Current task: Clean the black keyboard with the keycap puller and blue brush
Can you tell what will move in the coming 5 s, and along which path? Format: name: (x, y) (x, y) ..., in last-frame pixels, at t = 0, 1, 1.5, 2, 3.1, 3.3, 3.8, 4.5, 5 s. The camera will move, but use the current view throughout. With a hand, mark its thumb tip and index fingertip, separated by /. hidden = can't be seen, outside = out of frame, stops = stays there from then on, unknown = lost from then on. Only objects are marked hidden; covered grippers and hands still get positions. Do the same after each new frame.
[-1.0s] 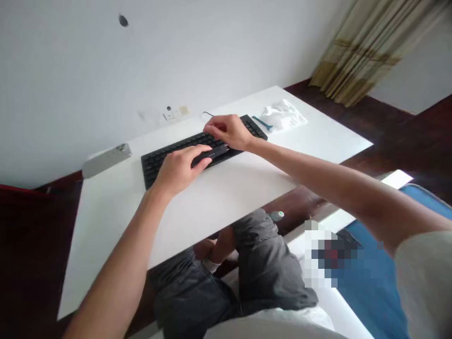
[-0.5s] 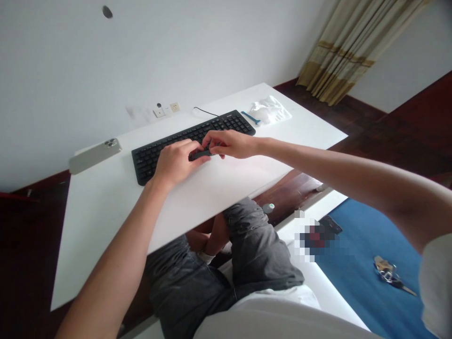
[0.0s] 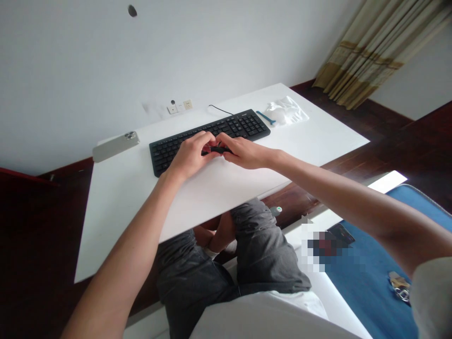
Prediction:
black keycap puller: (222, 149) (231, 148) (228, 148) (226, 135) (213, 113) (212, 113) (214, 121) (213, 122) (222, 124)
left hand: (219, 154)/(215, 149) (202, 148)/(199, 130) (206, 156)/(198, 135) (206, 157)/(199, 137) (201, 141)/(204, 144) (203, 143)/(204, 140) (199, 148)/(201, 138) (201, 150)/(202, 138) (203, 150)/(205, 139)
right hand: (225, 155)/(215, 149) (232, 150)/(223, 142) (226, 151)/(214, 147) (221, 140)/(214, 146) (210, 115)/(207, 115) (205, 128)/(206, 129) (209, 144)/(208, 140) (213, 145)/(209, 142) (209, 144)/(211, 146)

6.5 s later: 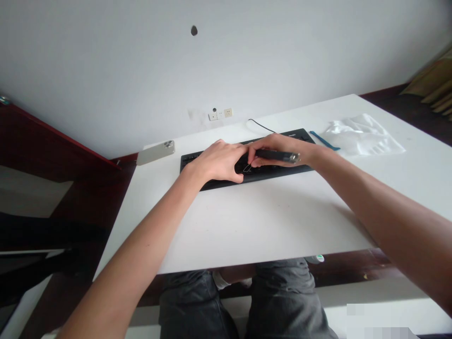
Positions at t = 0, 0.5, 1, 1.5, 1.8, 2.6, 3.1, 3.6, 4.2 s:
black keycap puller: (274, 155) (267, 171) (264, 170) (264, 172) (263, 171) (263, 168) (276, 147) (277, 138) (278, 137)
left hand: (240, 174)/(248, 162) (235, 176)/(246, 165) (241, 177)/(246, 167) (242, 178)/(240, 175) (242, 177)/(239, 175) (239, 174)/(241, 173) (244, 174)/(242, 164) (245, 173)/(248, 143) (246, 175)/(250, 151)
right hand: (255, 164)/(254, 165) (249, 169)/(253, 172) (245, 168)/(247, 170) (245, 167)/(248, 169) (243, 167)/(248, 169) (241, 165)/(248, 164) (253, 147)/(261, 146) (262, 137)/(265, 139) (264, 135)/(267, 138)

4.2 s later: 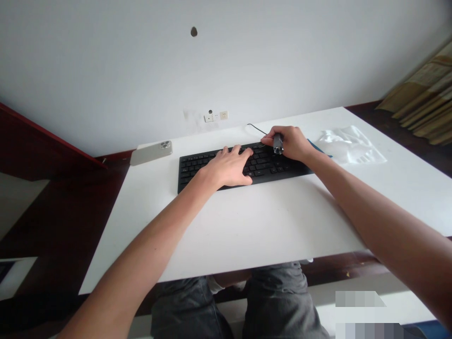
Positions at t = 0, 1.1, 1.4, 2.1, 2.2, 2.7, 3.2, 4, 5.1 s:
black keycap puller: (278, 143) hidden hidden (275, 160) (270, 173) (266, 182) (272, 179) (262, 182) (251, 164)
left hand: (247, 179)/(251, 156) (240, 177)/(239, 186) (241, 178)/(240, 185) (236, 181)/(232, 170) (236, 181)/(235, 173) (236, 183)/(240, 178) (239, 179)/(241, 169) (243, 181)/(242, 175) (243, 173)/(242, 171)

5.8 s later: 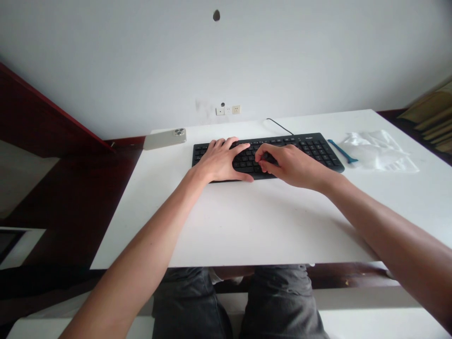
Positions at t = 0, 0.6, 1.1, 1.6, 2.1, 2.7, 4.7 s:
black keycap puller: (269, 160) (275, 160) (271, 158) (271, 159) (286, 143) (308, 128) (348, 157)
left hand: (251, 181)/(249, 147) (262, 176)/(260, 165) (263, 170)/(263, 163) (273, 170)/(270, 149) (272, 166)/(269, 149) (259, 158)/(261, 149) (247, 141)/(247, 137)
right hand: (262, 165)/(258, 163) (262, 163)/(280, 172) (264, 162)/(278, 168) (263, 163)/(274, 169) (276, 144)/(288, 157) (295, 131)/(295, 129) (361, 104)/(362, 110)

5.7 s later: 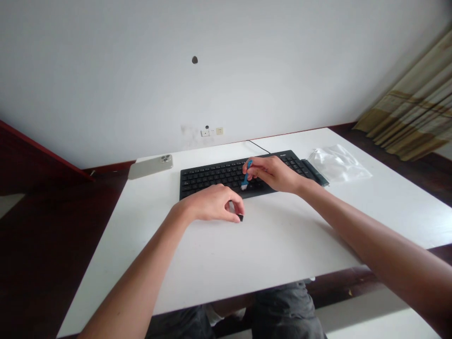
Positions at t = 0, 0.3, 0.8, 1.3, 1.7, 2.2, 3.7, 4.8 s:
left hand: (239, 221)/(245, 218) (226, 172)/(221, 180) (206, 158)/(206, 168) (198, 153)/(202, 165) (200, 154)/(203, 167) (201, 156)/(203, 167) (202, 160)/(203, 168) (203, 161)/(203, 169)

